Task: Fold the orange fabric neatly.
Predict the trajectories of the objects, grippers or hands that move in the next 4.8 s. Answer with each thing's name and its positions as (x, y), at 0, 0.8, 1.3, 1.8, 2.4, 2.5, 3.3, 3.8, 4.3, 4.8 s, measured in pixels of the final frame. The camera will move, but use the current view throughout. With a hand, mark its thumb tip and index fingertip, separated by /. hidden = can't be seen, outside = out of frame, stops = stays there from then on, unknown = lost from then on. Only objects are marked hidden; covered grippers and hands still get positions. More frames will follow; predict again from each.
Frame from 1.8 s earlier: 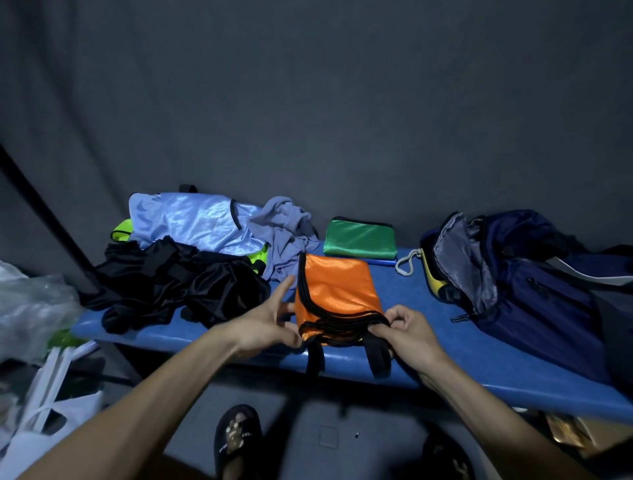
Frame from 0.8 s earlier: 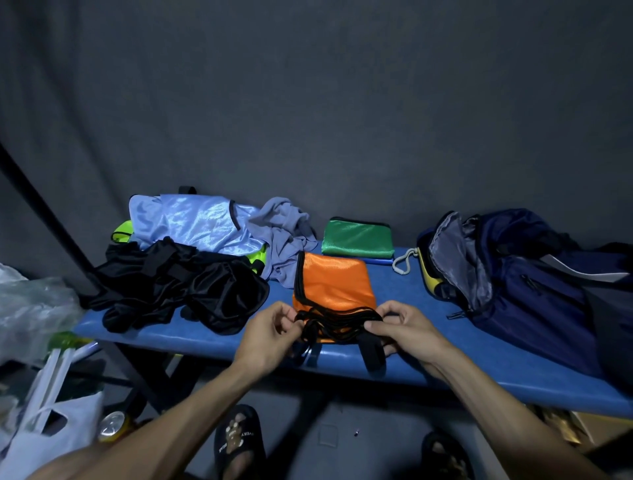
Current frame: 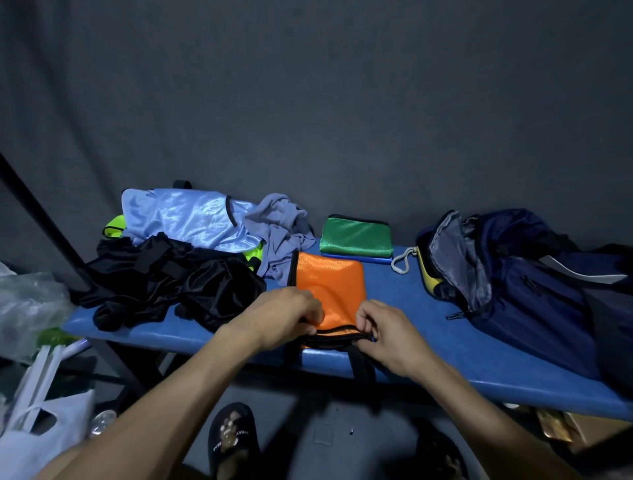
orange satin vest with black trim: (333, 297) (327, 298) (325, 298) (328, 299) (331, 303) (325, 302) (326, 309) (329, 300) stops
left hand: (318, 327)/(320, 318) (308, 308)/(313, 314) (310, 331)/(305, 329) (317, 322)/(315, 290) (329, 281)/(327, 258) (318, 266)/(314, 252) (311, 253)/(309, 252) (336, 310)/(334, 281) (264, 325)/(283, 313) (287, 370)/(270, 348)
right hand: (362, 344)/(364, 332) (337, 357)/(345, 331) (331, 345)/(348, 334) (334, 355)/(343, 352) (343, 303)/(352, 280) (342, 302)/(352, 281) (349, 265)/(351, 260) (338, 312)/(332, 296) (362, 390)/(327, 350) (351, 363)/(343, 353)

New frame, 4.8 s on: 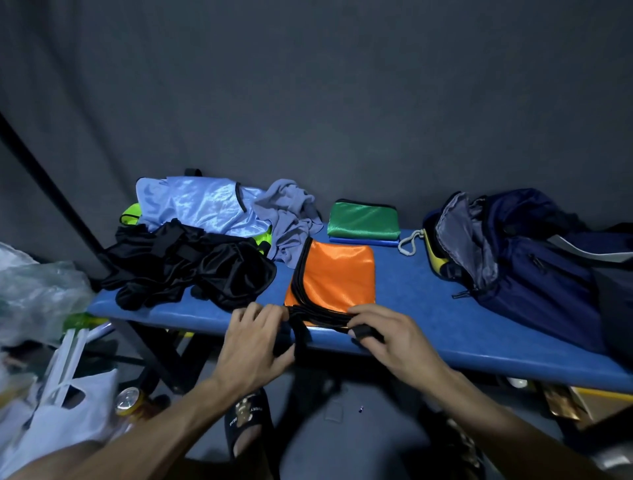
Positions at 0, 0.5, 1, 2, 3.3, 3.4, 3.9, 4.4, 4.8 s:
orange satin vest with black trim: (334, 282) (337, 282) (334, 281) (334, 276) (344, 285) (345, 285) (347, 279) (346, 275) (340, 278)
left hand: (299, 344)/(282, 324) (294, 324)/(294, 322) (306, 291)/(299, 295) (308, 300)/(307, 290) (322, 277)/(294, 292) (322, 272)/(295, 288) (324, 254)/(301, 275) (316, 247)/(301, 270) (320, 249)/(298, 265)
right hand: (359, 337)/(351, 328) (359, 328)/(356, 325) (352, 293)/(355, 300) (361, 309)/(355, 303) (370, 287)/(384, 306) (371, 282)/(385, 297) (366, 258)/(367, 267) (357, 259)/(363, 269) (361, 253)/(363, 262)

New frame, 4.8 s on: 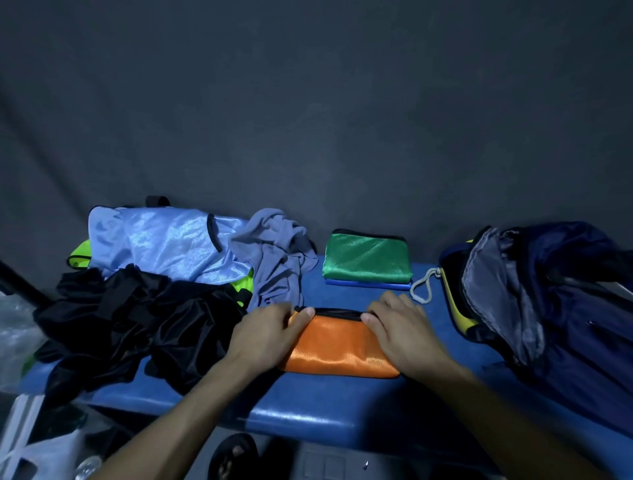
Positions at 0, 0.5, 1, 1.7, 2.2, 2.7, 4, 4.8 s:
orange satin vest with black trim: (338, 344) (339, 345) (338, 336) (338, 337) (339, 346) (343, 366) (365, 347) (359, 301)
left hand: (311, 307)/(285, 328) (308, 314)/(304, 313) (306, 308)/(301, 315) (306, 308)/(306, 317) (304, 316)/(302, 321) (303, 340)/(300, 343) (341, 319)/(338, 346) (319, 260)/(328, 272)
right hand: (365, 310)/(367, 317) (381, 332)/(384, 325) (375, 312)/(382, 317) (377, 303)/(392, 322) (373, 300)/(381, 316) (367, 289)/(389, 320) (376, 278)/(394, 292) (388, 258)/(393, 285)

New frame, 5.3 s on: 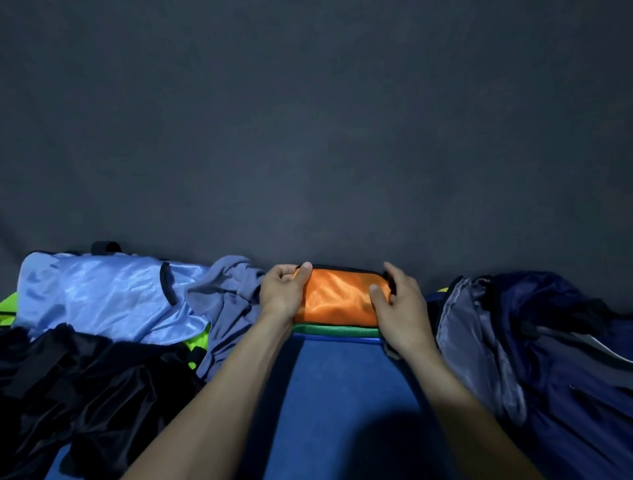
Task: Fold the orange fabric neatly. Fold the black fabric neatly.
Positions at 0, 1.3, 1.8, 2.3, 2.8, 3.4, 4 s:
orange satin vest with black trim: (340, 296) (339, 300) (336, 297) (336, 297) (327, 306) (324, 330) (324, 330)
left hand: (308, 262)/(302, 273) (302, 271)/(293, 294) (337, 304)/(338, 287) (332, 305)/(334, 285) (303, 287)/(314, 283) (318, 304)/(319, 282) (199, 324)/(209, 313)
right hand: (375, 283)/(385, 262) (377, 283)/(379, 276) (352, 294)/(353, 284) (346, 303)/(347, 287) (357, 299)/(359, 281) (361, 300)/(362, 278) (284, 339)/(291, 308)

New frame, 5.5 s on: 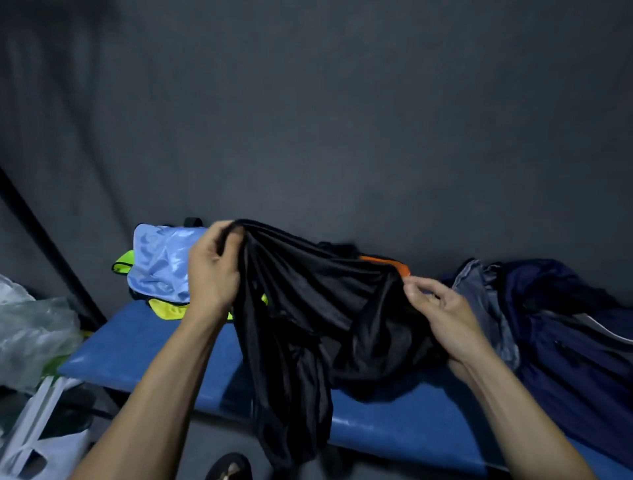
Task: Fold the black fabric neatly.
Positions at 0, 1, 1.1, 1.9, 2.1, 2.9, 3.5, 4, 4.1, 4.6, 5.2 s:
black satin vest: (312, 322) (299, 331) (298, 337) (299, 344) (292, 336) (296, 327) (302, 278) (280, 290) (288, 310) (272, 324) (391, 337)
left hand: (238, 230)/(249, 229) (273, 250)/(279, 241) (266, 255)/(274, 250) (275, 278)/(284, 272) (253, 242)/(269, 245) (242, 217)/(261, 211) outside outside outside unknown
right hand: (406, 284)/(398, 283) (418, 271)/(422, 255) (407, 278)/(408, 256) (403, 291)/(396, 266) (402, 288)/(391, 285) (376, 297)/(378, 273) (406, 89)/(390, 33) (298, 38)/(336, 54) outside unknown

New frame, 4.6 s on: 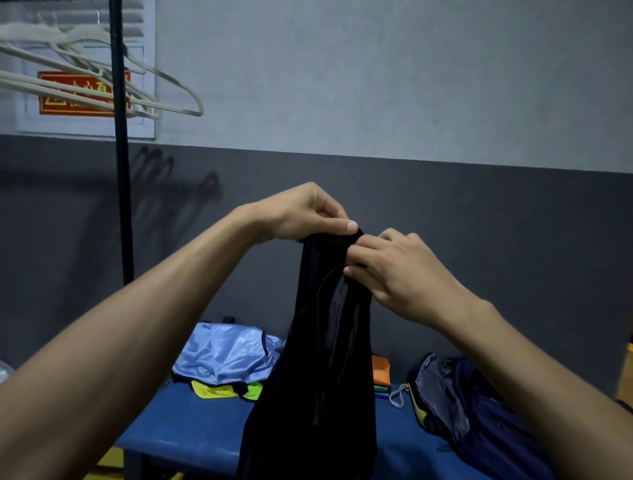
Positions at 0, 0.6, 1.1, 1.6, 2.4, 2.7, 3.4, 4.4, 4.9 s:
black satin vest: (321, 366) (395, 375) (378, 369) (357, 353) (349, 335) (344, 342) (366, 345) (353, 339) (350, 347)
left hand: (359, 225)/(345, 241) (401, 254)/(376, 271) (356, 250)/(349, 255) (357, 248)/(350, 249) (311, 233)/(307, 234) (306, 241)/(302, 241) (300, 256)/(300, 251) (285, 244)/(282, 252) (309, 261)/(297, 269)
right hand: (345, 268)/(355, 271) (394, 247)/(413, 257) (389, 278)/(403, 283) (398, 299)/(423, 306) (418, 298)/(439, 303) (422, 304)/(433, 312) (447, 286)/(443, 282) (444, 285)/(442, 285) (403, 268)/(403, 264)

